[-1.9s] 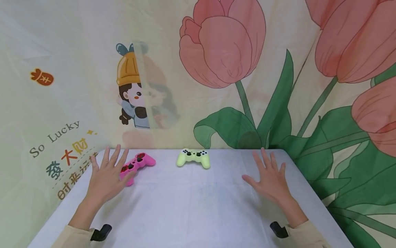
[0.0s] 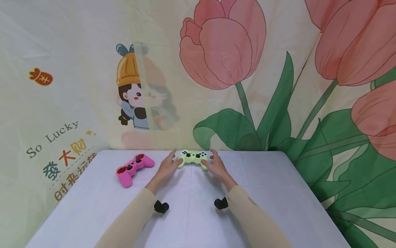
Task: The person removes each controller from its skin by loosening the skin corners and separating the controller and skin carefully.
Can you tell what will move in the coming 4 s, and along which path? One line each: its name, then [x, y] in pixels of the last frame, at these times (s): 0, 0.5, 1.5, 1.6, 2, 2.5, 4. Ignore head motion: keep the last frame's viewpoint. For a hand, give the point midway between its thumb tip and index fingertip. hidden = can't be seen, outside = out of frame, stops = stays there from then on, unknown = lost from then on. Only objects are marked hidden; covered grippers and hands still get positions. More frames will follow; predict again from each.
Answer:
white game controller in light green silicone skin: [194, 158] [194, 157] [196, 164] [196, 165] [201, 175] [201, 182] [200, 192]
left hand: [177, 154] [181, 155] [181, 161] [181, 163] [185, 173] [185, 179] [185, 186]
right hand: [206, 155] [204, 157] [208, 162] [208, 164] [213, 173] [214, 182] [211, 186]

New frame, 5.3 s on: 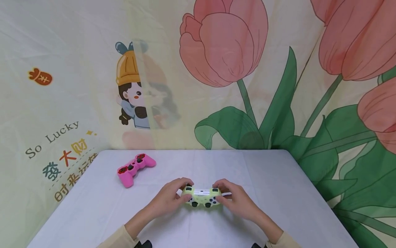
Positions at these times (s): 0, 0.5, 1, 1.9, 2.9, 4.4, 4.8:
left hand: [191, 191] [192, 194] [191, 197] [190, 201] [190, 199] [190, 202] [189, 203]
right hand: [213, 194] [213, 197] [212, 199] [207, 198] [209, 200] [209, 195] [209, 197]

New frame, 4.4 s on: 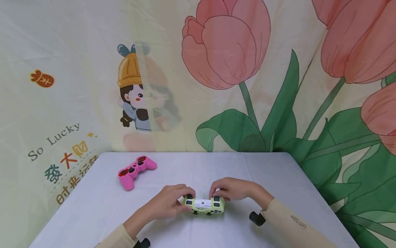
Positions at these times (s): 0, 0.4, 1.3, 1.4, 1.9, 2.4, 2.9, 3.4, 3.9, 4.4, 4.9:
white game controller in light green silicone skin: [204, 205] [204, 206] [206, 200] stops
left hand: [192, 205] [191, 206] [194, 200] [194, 199] [196, 197] stops
right hand: [211, 198] [211, 200] [218, 188] [220, 189] [225, 194] [221, 191] [220, 191] stops

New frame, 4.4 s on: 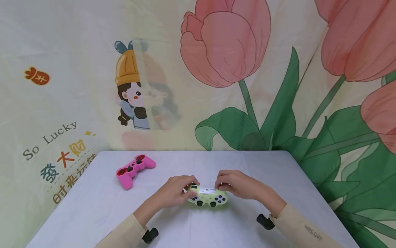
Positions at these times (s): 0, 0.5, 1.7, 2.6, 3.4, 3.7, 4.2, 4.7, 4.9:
left hand: [196, 192] [196, 193] [196, 188] [196, 185] stops
right hand: [218, 192] [218, 193] [225, 193] [224, 190] [226, 189] stops

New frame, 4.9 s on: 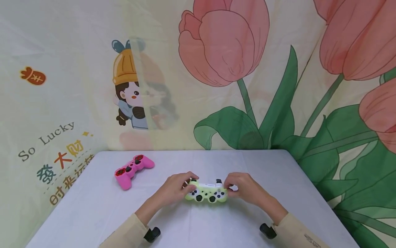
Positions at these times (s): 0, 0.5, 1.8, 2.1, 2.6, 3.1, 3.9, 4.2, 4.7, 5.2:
white game controller in light green silicone skin: [206, 192] [207, 191] [206, 192] [206, 192] [205, 193] [206, 195] [206, 198] [206, 199] stops
left hand: [195, 184] [195, 183] [196, 183] [196, 184] [196, 186] [196, 190] [201, 195] [199, 196] [198, 199] [197, 199]
right hand: [226, 192] [229, 198] [223, 186] [215, 184] [211, 186] [212, 191] [213, 195] [214, 196] [215, 200] [215, 201]

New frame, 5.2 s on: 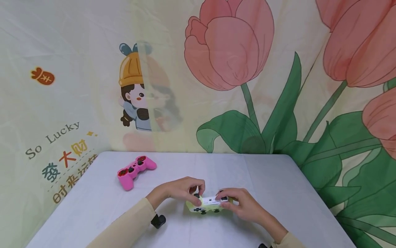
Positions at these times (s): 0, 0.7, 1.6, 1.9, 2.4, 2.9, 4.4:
left hand: [199, 201] [198, 201] [196, 203] [195, 202] [195, 203] [196, 198] [200, 189]
right hand: [217, 204] [217, 205] [216, 208] [217, 208] [217, 209] [220, 206] [218, 194]

